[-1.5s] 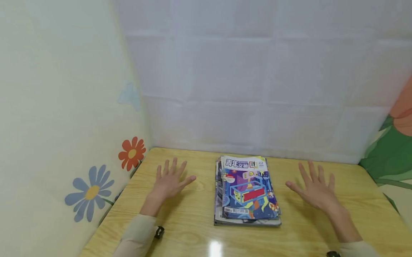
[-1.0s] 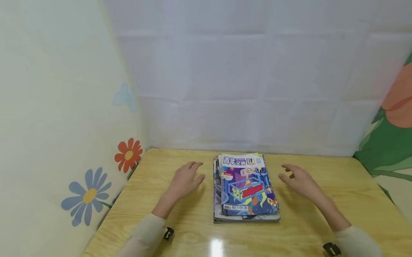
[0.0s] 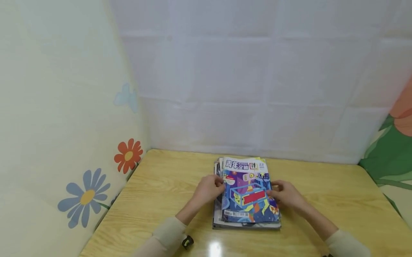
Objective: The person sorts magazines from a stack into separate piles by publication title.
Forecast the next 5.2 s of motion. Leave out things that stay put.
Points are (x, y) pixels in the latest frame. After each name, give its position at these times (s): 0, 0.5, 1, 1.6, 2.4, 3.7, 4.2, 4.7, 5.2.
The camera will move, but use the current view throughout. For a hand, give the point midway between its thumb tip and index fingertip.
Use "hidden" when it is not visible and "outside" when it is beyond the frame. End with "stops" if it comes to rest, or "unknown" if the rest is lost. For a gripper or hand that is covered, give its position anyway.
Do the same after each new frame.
purple illustrated magazine: (248, 189) (252, 192) (258, 192) (274, 187) (302, 173) (316, 187) (320, 189) stops
left hand: (211, 184) (217, 184) (223, 181) (237, 172) (270, 157) (277, 179) (278, 182) (271, 172) (256, 172)
right hand: (254, 187) (258, 190) (263, 190) (278, 185) (304, 180) (321, 183) (322, 187) (331, 185) (303, 180)

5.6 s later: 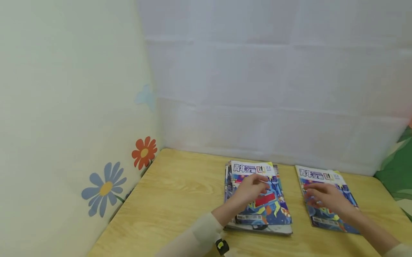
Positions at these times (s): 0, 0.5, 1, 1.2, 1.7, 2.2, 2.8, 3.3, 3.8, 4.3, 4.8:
purple illustrated magazine, second copy: (258, 193) (258, 193) (261, 194) (261, 193) (265, 195) (267, 194) (288, 187) (314, 190) (331, 196) stops
left hand: (252, 182) (234, 187) (226, 182) (225, 181) (229, 181) (230, 180) (249, 171) (272, 176) (288, 182) stops
right hand: (291, 188) (276, 194) (270, 198) (268, 198) (269, 198) (273, 197) (296, 190) (319, 193) (340, 198) stops

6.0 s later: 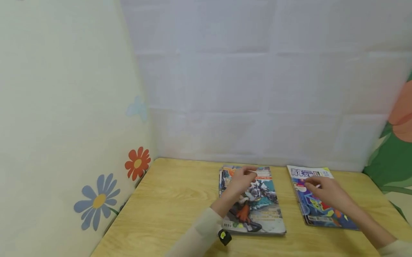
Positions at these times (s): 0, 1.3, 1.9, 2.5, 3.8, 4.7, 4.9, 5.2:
comic magazine with orange title: (250, 199) (251, 199) (252, 198) (252, 197) (194, 185) (181, 188) stops
left hand: (243, 171) (211, 190) (212, 190) (212, 188) (158, 178) (147, 183) stops
right hand: (288, 183) (261, 195) (261, 196) (261, 196) (207, 183) (189, 189) (190, 189) (193, 188)

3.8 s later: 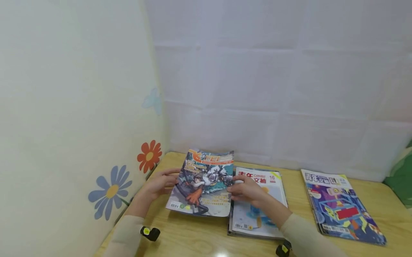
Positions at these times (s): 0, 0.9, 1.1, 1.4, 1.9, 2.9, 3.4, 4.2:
comic magazine with orange title: (203, 183) (190, 184) stops
left hand: (168, 173) (156, 177) (156, 177) (155, 176) (159, 168) (210, 182) (222, 186) (227, 184)
right hand: (217, 182) (199, 186) (199, 187) (202, 186) (214, 179) (255, 189) (267, 190) (268, 196)

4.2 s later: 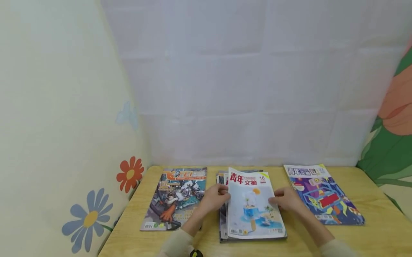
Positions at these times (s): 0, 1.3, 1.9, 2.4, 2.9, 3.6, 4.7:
white magazine with red title: (254, 203) (259, 200) (275, 191) (302, 187) (316, 187) (319, 189) (321, 190)
left hand: (215, 191) (220, 192) (235, 182) (260, 181) (276, 182) (279, 184) (262, 179)
right hand: (257, 196) (266, 192) (282, 183) (304, 179) (316, 177) (323, 180) (299, 172)

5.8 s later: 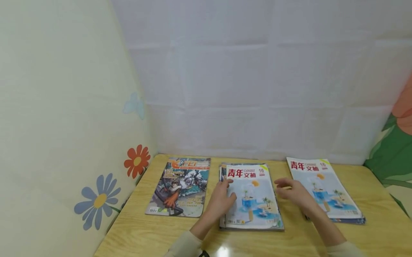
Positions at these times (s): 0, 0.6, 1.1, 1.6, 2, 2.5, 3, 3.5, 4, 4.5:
white magazine with red title, second copy: (252, 196) (251, 195) (253, 196) (260, 201) (262, 201) (271, 197) (289, 193) (307, 190) (318, 187) (321, 187)
left hand: (220, 185) (221, 186) (217, 183) (223, 188) (223, 188) (233, 184) (249, 179) (266, 177) (278, 175) (282, 177)
right hand: (262, 184) (260, 192) (261, 195) (265, 196) (269, 195) (280, 190) (296, 185) (313, 181) (326, 178) (328, 180)

